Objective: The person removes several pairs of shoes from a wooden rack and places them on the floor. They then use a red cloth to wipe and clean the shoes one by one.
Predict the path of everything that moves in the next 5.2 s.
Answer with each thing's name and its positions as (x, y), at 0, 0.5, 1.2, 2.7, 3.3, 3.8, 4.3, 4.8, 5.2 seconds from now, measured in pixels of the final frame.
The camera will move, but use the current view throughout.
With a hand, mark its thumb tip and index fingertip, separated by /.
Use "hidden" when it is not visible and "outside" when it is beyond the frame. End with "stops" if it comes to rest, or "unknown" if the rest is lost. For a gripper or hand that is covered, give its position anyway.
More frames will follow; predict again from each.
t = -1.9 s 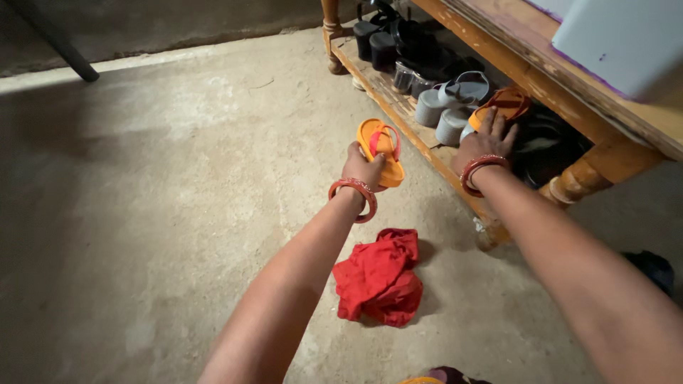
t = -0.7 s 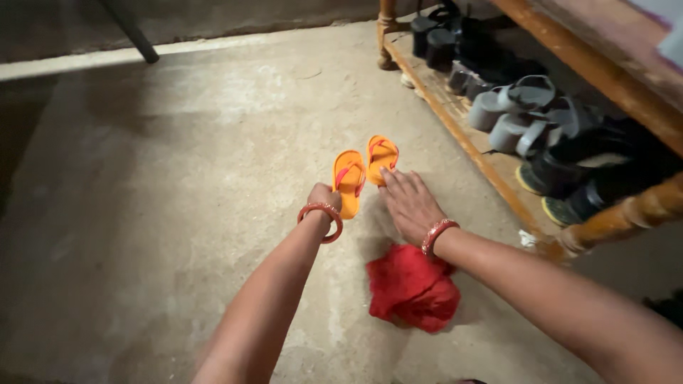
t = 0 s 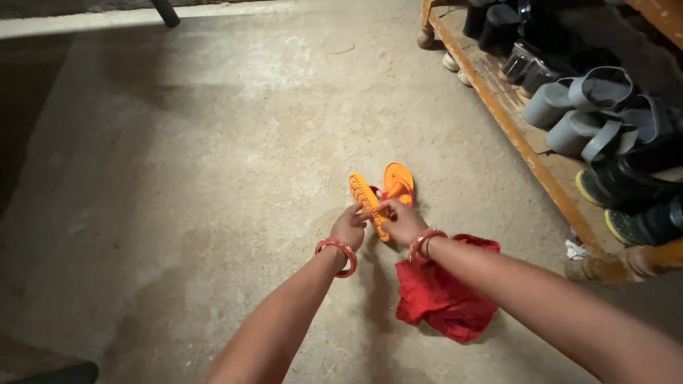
small orange flip-flop with red strap: (368, 205) (369, 208) (365, 209) (330, 221) stops
small orange flip-flop with red strap: (398, 189) (398, 189) (397, 197) (357, 213) stops
left hand: (358, 229)/(363, 203) (358, 225)/(352, 202) (369, 241)/(377, 209) (335, 241)/(322, 224) (388, 235)/(390, 198) (453, 232)/(459, 184) (511, 222)/(527, 159) (505, 221)/(535, 170) (510, 224)/(540, 174)
right hand: (382, 224)/(378, 211) (390, 219)/(375, 210) (398, 218)/(392, 203) (371, 234)/(363, 220) (394, 229)/(389, 190) (472, 225)/(471, 176) (515, 224)/(536, 161) (581, 214)/(616, 149) (624, 196)/(638, 145)

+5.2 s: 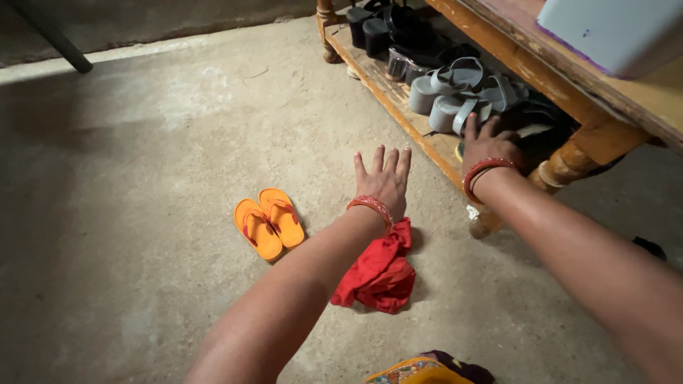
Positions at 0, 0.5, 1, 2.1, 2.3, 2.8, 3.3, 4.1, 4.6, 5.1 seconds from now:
small orange flip-flop with red strap: (257, 229) (257, 229) (257, 229) (257, 229) (257, 229) (257, 229) (257, 229) (257, 229) (230, 241) (225, 241)
small orange flip-flop with red strap: (282, 218) (282, 218) (282, 218) (282, 218) (282, 218) (282, 218) (282, 218) (282, 218) (256, 225) (250, 225)
pair of black loafers: (535, 133) (522, 135) (526, 134) (470, 144) (453, 146) (387, 150) (347, 181) (339, 189) (303, 194) (301, 197)
left hand: (392, 192)/(404, 147) (393, 192)/(405, 149) (394, 190)/(409, 149) (392, 186)/(398, 129) (401, 184)/(387, 120) (341, 184)/(314, 120) (312, 249)/(315, 204) (302, 228)/(304, 217) (261, 250)/(264, 215) (259, 262)/(266, 225)
right hand: (476, 154)/(476, 115) (490, 147)/(493, 127) (492, 159)/(498, 133) (429, 158)/(433, 124) (411, 160)/(417, 125) (340, 178)/(330, 129) (343, 209)/(331, 199) (333, 215)/(344, 196) (308, 217)/(309, 200) (309, 223)/(311, 203)

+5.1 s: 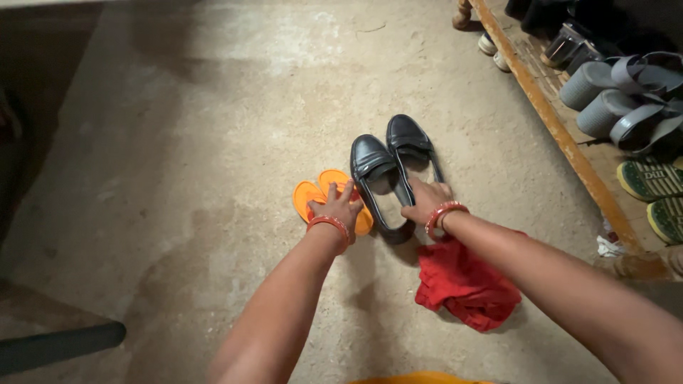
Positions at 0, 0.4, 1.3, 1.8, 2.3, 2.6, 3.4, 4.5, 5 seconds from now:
small orange flip-flop with red strap: (316, 210) (316, 214) (253, 233) (251, 242) stops
small orange flip-flop with red strap: (345, 199) (346, 205) (293, 224) (290, 231) stops
pair of black loafers: (398, 177) (396, 181) (354, 204) (343, 204) stops
pair of green patterned flip-flops: (657, 197) (657, 197) (657, 197) (657, 197) (657, 197) (657, 197) (657, 197) outside outside
left hand: (348, 241)/(360, 203) (336, 210)/(339, 199) (313, 217)/(314, 201) (403, 203)/(402, 169) (501, 215)/(535, 160) (557, 206)/(586, 167) (601, 209)/(632, 171) (583, 225)/(617, 179) (570, 219)/(602, 177)
right hand: (407, 211)/(412, 189) (403, 213)/(410, 193) (352, 240)/(368, 223) (411, 197)/(405, 165) (515, 198)/(540, 159) (558, 195)/(607, 160) (608, 179)/(647, 156) (636, 169)/outside (668, 159)/outside

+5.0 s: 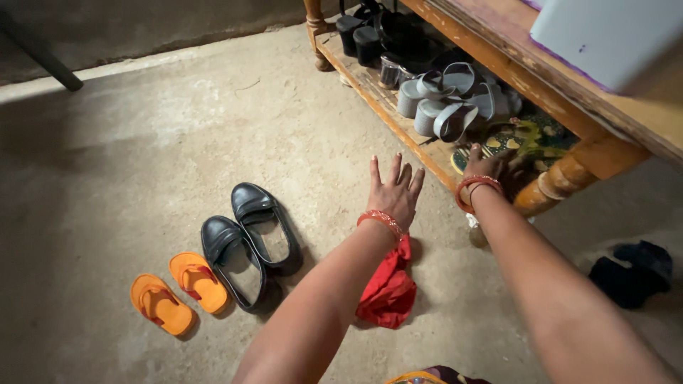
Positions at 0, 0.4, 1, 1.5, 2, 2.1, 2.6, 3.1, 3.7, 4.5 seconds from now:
pair of green patterned flip-flops: (512, 151) (496, 151) (480, 162) (454, 171) (422, 176) (398, 183) (352, 186) (329, 196) (315, 205) (302, 208)
left hand: (411, 204)/(420, 167) (410, 198)/(420, 168) (401, 200)/(408, 174) (394, 194)/(397, 179) (356, 195)/(353, 182) (356, 208)/(353, 184) (346, 229)/(335, 205) (309, 224)/(305, 206) (295, 243)/(293, 227) (299, 231)/(297, 214)
right hand: (475, 142)/(516, 147) (461, 137)/(490, 145) (446, 144)/(474, 148) (412, 153)/(427, 151) (379, 158)/(387, 164) (348, 164)/(354, 174) (330, 182)/(336, 192) (327, 206)/(332, 193) (328, 227)/(323, 208) (319, 243)/(305, 213)

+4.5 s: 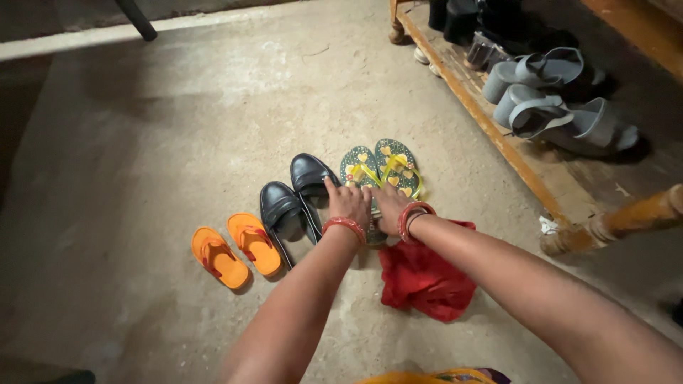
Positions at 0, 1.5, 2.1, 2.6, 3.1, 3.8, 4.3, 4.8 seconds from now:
pair of grey block-heel sandals: (555, 102) (555, 102) (555, 102) (548, 100) (547, 104) (505, 132) (421, 141) (391, 180)
left hand: (362, 206)/(361, 187) (435, 182)/(438, 161) (425, 197)/(430, 168) (416, 191)/(419, 170) (409, 187)/(414, 163) (412, 187)/(413, 168) (370, 214)/(365, 204) (369, 214)/(369, 186)
right hand: (382, 222)/(370, 188) (497, 142)/(518, 101) (491, 114)/(519, 71) (491, 116)/(509, 71) (501, 101)/(507, 98) (450, 137)/(468, 131) (402, 178)/(407, 160) (401, 211)/(400, 206)

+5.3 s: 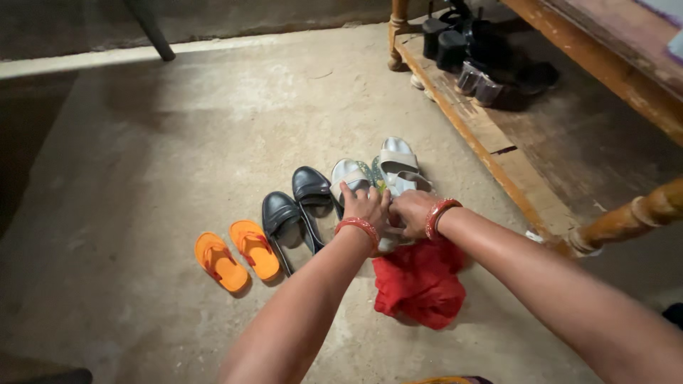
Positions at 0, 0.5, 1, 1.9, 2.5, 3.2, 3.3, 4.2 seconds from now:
left hand: (390, 222)/(385, 190) (393, 189)/(391, 161) (412, 140)/(405, 100) (422, 124)/(420, 91) (422, 133)/(417, 100) (421, 137)/(420, 98) (418, 139)/(416, 101) (399, 128)/(404, 99)
right hand: (400, 231)/(397, 225) (409, 194)/(401, 186) (417, 138)/(413, 109) (426, 117)/(434, 85) (427, 134)/(429, 101) (428, 113)/(445, 78) (429, 107)/(447, 71) (448, 88)/(468, 61)

